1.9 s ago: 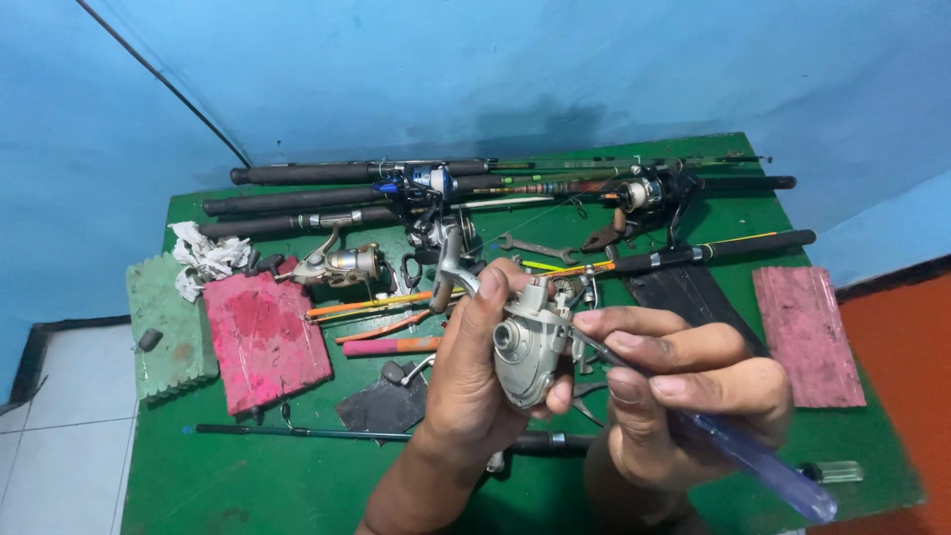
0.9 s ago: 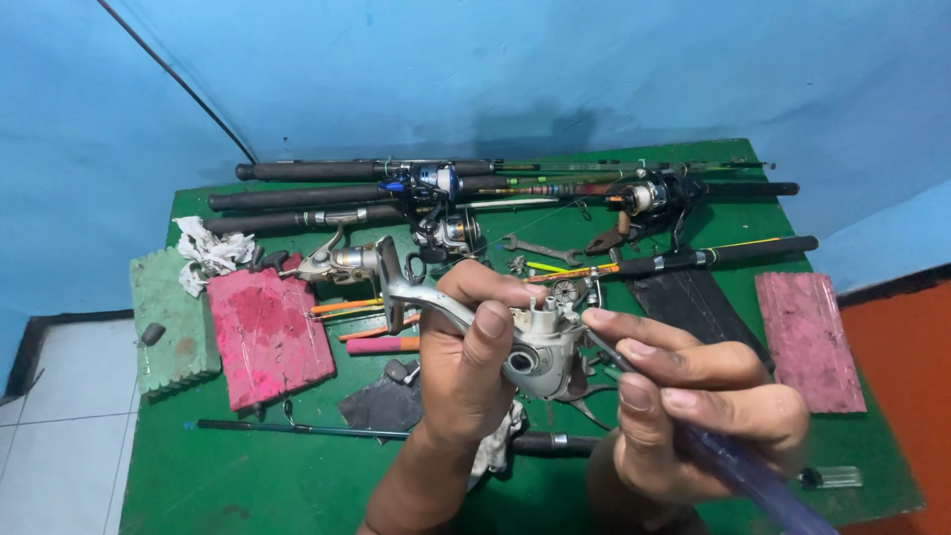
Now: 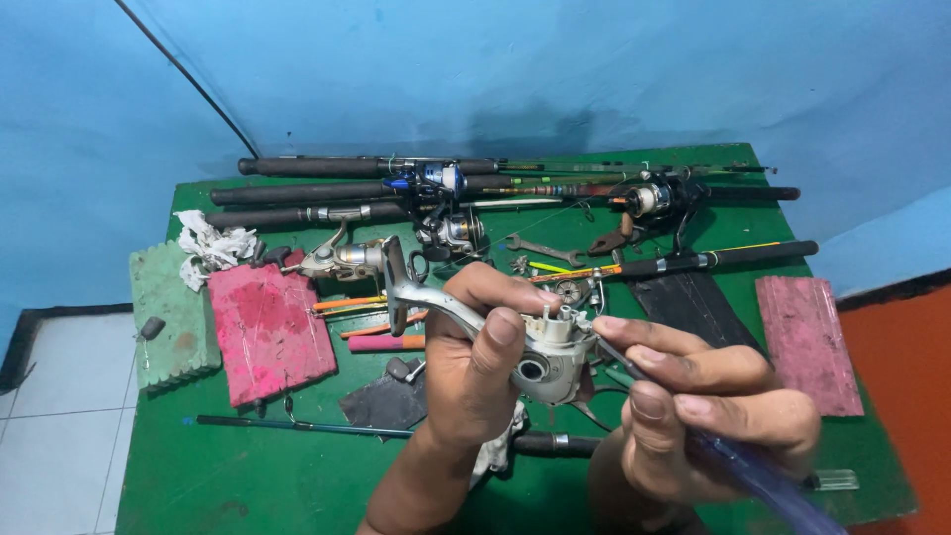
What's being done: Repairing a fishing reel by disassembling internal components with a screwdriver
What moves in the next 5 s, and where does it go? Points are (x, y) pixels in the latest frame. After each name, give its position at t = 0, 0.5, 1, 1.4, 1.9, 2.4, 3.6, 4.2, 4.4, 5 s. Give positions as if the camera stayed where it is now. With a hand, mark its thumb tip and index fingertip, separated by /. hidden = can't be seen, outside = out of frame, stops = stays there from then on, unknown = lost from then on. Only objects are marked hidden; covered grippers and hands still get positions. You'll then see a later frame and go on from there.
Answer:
silver fishing reel body: (548, 358) (551, 358) (548, 353) (528, 327) (500, 315) (490, 313) (475, 313) (480, 316) stops
purple-handled screwdriver: (719, 447) (723, 448) (721, 447) (728, 436) (678, 431) (640, 445) (609, 436) (627, 438) stops
left hand: (508, 319)/(530, 304) (510, 318)/(533, 307) (506, 310)/(532, 299) (483, 287)/(513, 278) (448, 276)/(476, 269) (441, 280)/(465, 270) (420, 280)/(452, 270) (427, 284)/(455, 273) stops
right hand: (654, 410)/(707, 404) (661, 416)/(712, 406) (654, 406)/(709, 400) (653, 396)/(708, 383) (575, 398)/(628, 385) (532, 403)/(583, 399) (519, 397)/(559, 411) (525, 404)/(574, 412) (534, 406)/(584, 414) (530, 396)/(583, 407)

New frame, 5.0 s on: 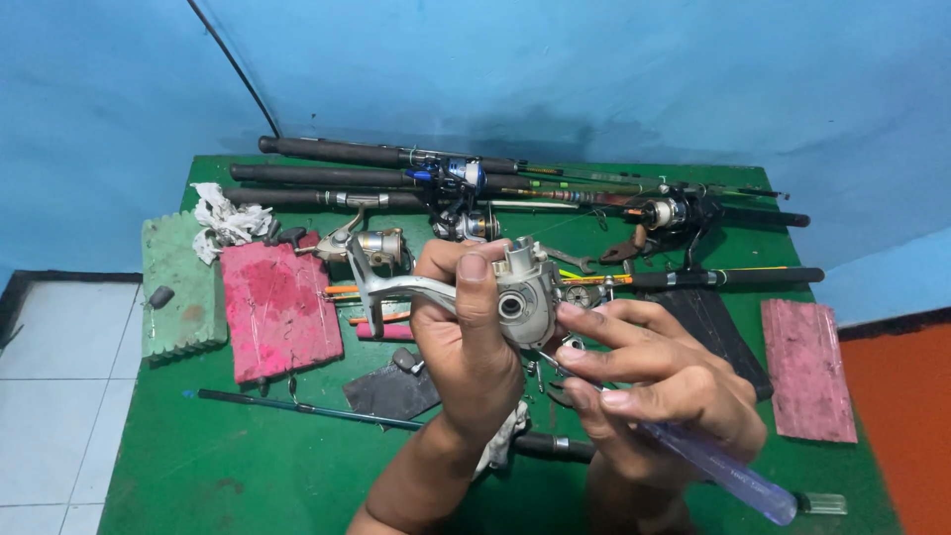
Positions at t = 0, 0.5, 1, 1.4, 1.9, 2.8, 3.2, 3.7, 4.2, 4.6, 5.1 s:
silver fishing reel body: (523, 305) (523, 304) (526, 304) (526, 302) (525, 300) (511, 281) (524, 282) (534, 287) (546, 301) stops
purple-handled screwdriver: (666, 435) (660, 438) (663, 435) (660, 434) (662, 430) (760, 420) (722, 424) (695, 428) (681, 443) (683, 437) (679, 408)
left hand: (476, 269)/(497, 261) (477, 268)/(499, 261) (480, 268)/(502, 261) (479, 264)/(503, 254) (479, 262)/(502, 254) (463, 224)/(511, 228) (482, 223)/(532, 231) (489, 226)/(545, 237) (503, 231)/(562, 250) (519, 236)/(571, 259) (522, 237)/(561, 264)
right hand: (564, 389)/(621, 401) (564, 391)/(612, 406) (569, 388)/(616, 402) (564, 384)/(614, 403) (562, 383)/(613, 400) (703, 383)/(753, 374) (644, 377)/(708, 370) (603, 383)/(672, 375) (602, 392)/(661, 397) (601, 401)/(660, 402) (595, 387)/(651, 386)

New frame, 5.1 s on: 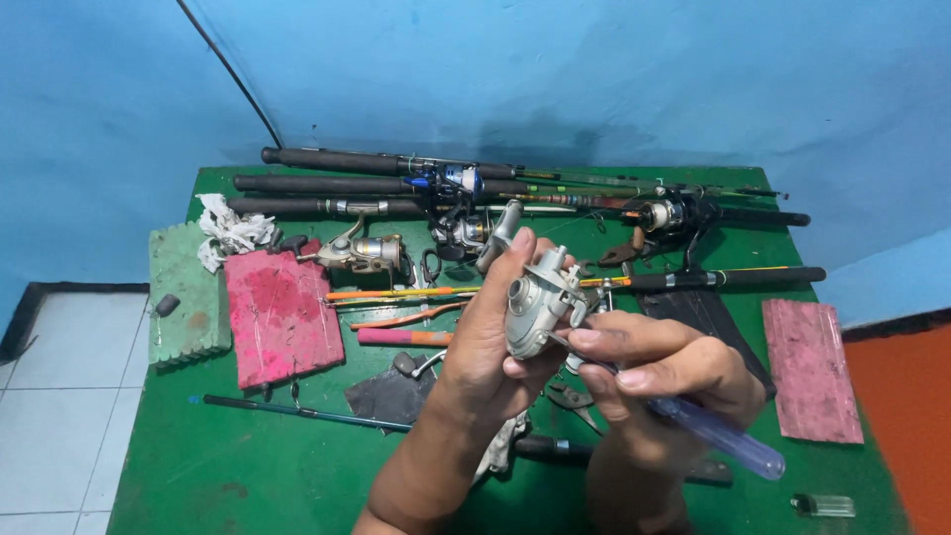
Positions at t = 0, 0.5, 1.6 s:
silver fishing reel body: (536, 305) (548, 315) (560, 331)
purple-handled screwdriver: (669, 403) (699, 425) (710, 436)
left hand: (515, 240)/(554, 265) (531, 247)/(568, 271) (540, 260)/(570, 285)
right hand: (588, 384)/(641, 381) (615, 403)/(673, 398) (628, 417)/(682, 414)

